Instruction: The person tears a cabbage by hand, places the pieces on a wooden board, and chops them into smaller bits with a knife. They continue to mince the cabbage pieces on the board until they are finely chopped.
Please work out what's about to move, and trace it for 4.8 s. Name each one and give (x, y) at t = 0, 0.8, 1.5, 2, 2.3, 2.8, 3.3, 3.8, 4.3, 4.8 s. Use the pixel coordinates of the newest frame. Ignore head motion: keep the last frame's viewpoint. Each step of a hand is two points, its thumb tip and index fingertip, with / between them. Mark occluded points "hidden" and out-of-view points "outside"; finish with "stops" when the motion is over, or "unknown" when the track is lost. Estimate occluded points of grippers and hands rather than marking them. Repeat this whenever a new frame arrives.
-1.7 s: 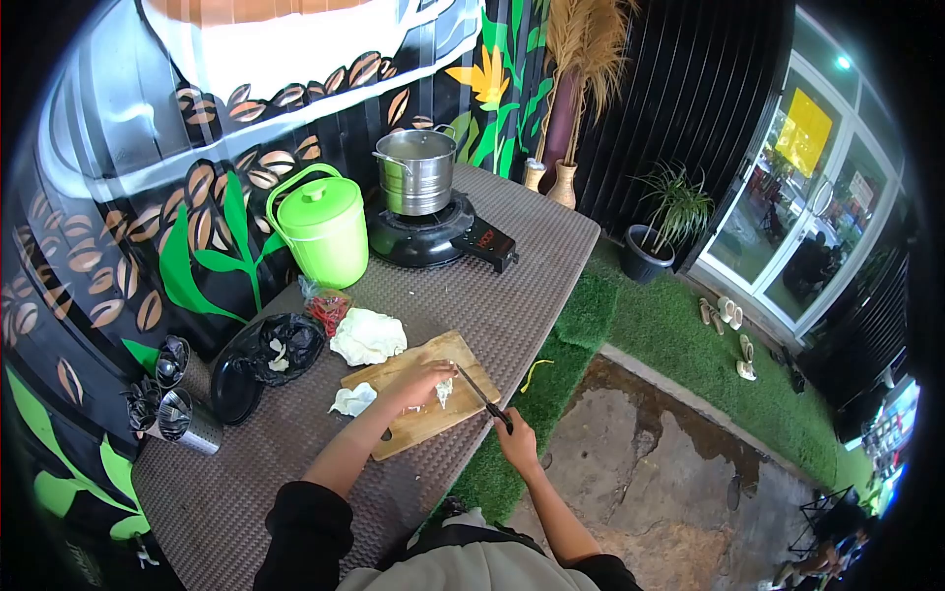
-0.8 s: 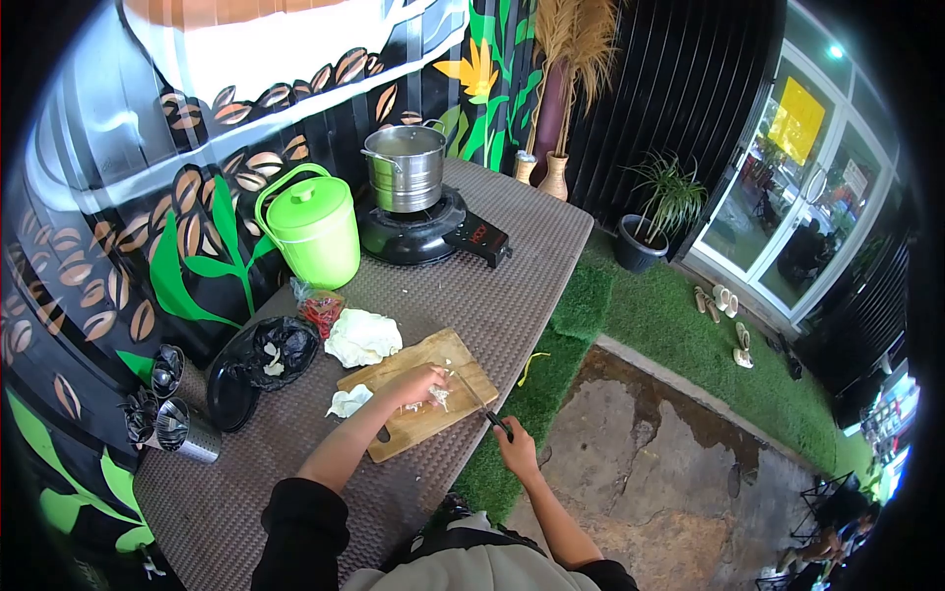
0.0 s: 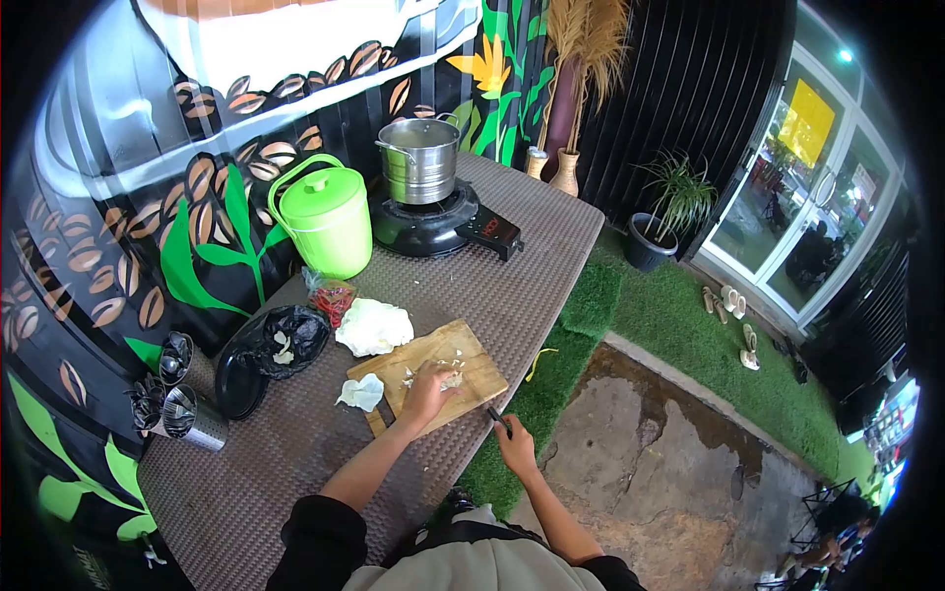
black-handled kitchen knife: (486, 403) (482, 393) (483, 399) (477, 400) (484, 393) (477, 382) (471, 390) (465, 399) (463, 385) (460, 380)
left hand: (461, 390)/(455, 373) (454, 387)/(452, 377) (454, 385)/(452, 385) (440, 389)/(443, 383) (441, 396)/(452, 371) (453, 388)/(449, 370) (453, 391)/(448, 366) (454, 386)/(453, 375) (448, 383)/(447, 375) (446, 387)/(447, 383)
right hand: (497, 423)/(503, 423) (495, 410)/(504, 417) (498, 414)/(507, 425) (490, 417)/(498, 426) (492, 412)/(501, 420) (488, 398)/(499, 399) (476, 411)/(486, 415) (466, 418)/(479, 419) (466, 404)/(477, 408) (462, 393)/(474, 398)

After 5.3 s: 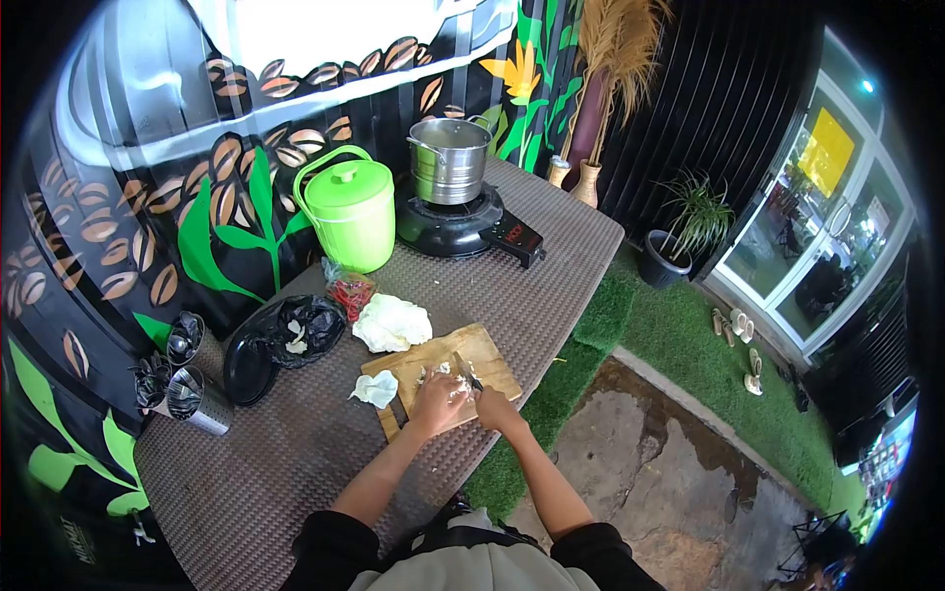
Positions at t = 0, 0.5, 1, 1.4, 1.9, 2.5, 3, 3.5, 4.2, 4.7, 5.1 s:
black-handled kitchen knife: (471, 378) (466, 378) (460, 394) (463, 396) (469, 373) (460, 395) (458, 390) (457, 385) (453, 392) (453, 394) (455, 381)
left hand: (464, 393)/(462, 388) (461, 394)/(461, 380) (454, 393)/(451, 385) (453, 390)/(450, 387) (442, 371)/(442, 367) (446, 374)/(445, 372) (443, 397)/(440, 378) stops
right hand: (474, 392)/(486, 395) (469, 392)/(482, 396) (464, 415)/(477, 417) (464, 413)/(479, 416) (474, 385)/(483, 392) (464, 415)/(476, 418) (460, 412)/(473, 416) (462, 397)/(471, 409) (458, 412)/(472, 416) (455, 411)/(466, 418) (460, 393)/(470, 410)

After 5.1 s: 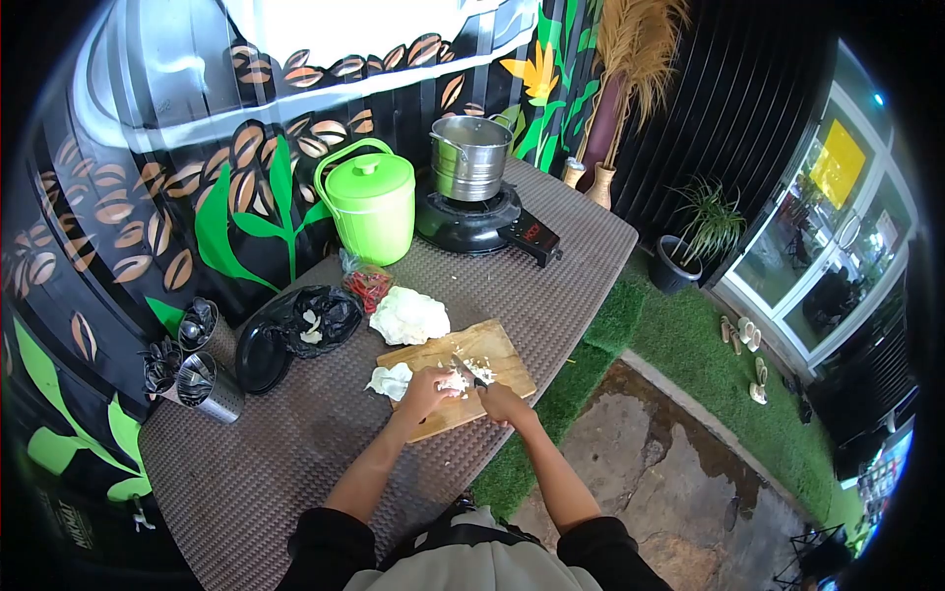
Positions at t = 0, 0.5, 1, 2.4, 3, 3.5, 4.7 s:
right hand: (477, 387)/(485, 405) (475, 395)/(486, 402) (465, 406)/(478, 410) (467, 388)/(477, 402) (466, 386)/(476, 400) (469, 405)/(480, 409) (467, 389)/(478, 402)

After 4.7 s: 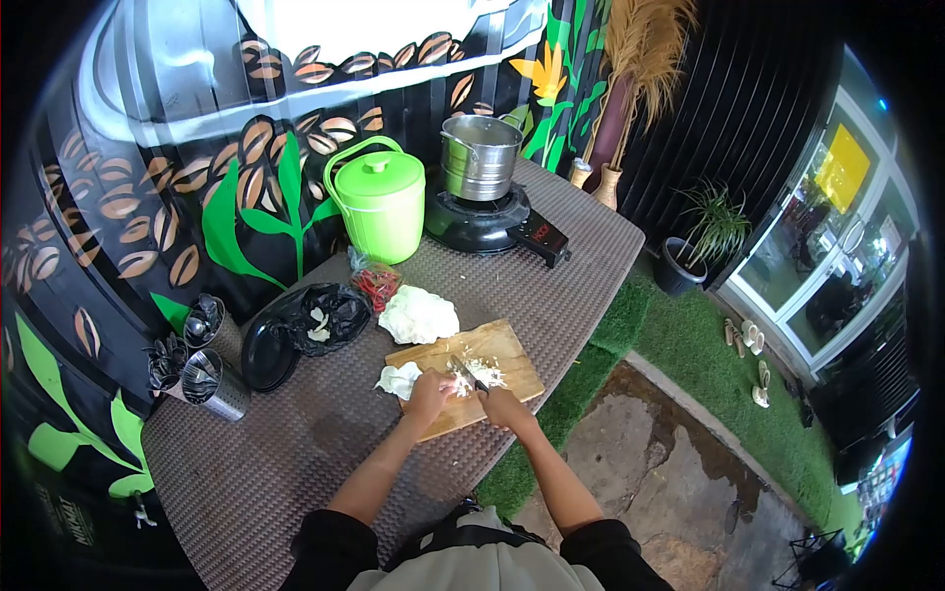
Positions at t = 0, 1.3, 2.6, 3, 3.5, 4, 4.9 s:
left hand: (454, 389)/(455, 380) (452, 386)/(451, 379) (448, 369)/(448, 364) (452, 374)/(452, 370) (451, 372)/(452, 368) (453, 389)/(451, 373) (450, 373)/(449, 369)
right hand: (477, 389)/(487, 402) (463, 411)/(474, 416) (471, 404)/(481, 413) (477, 387)/(487, 395) (470, 399)/(483, 402) (479, 401)/(490, 408) (474, 407)/(486, 414)

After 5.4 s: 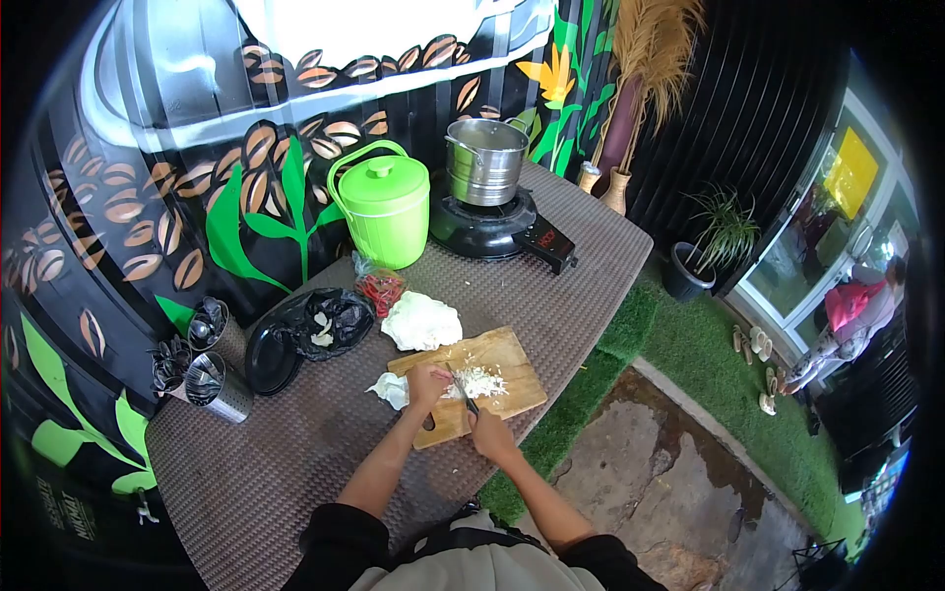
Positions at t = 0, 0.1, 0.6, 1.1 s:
left hand: (451, 378)/(451, 376) (449, 379)/(449, 376) (448, 379)/(447, 373) (460, 396)/(456, 386)

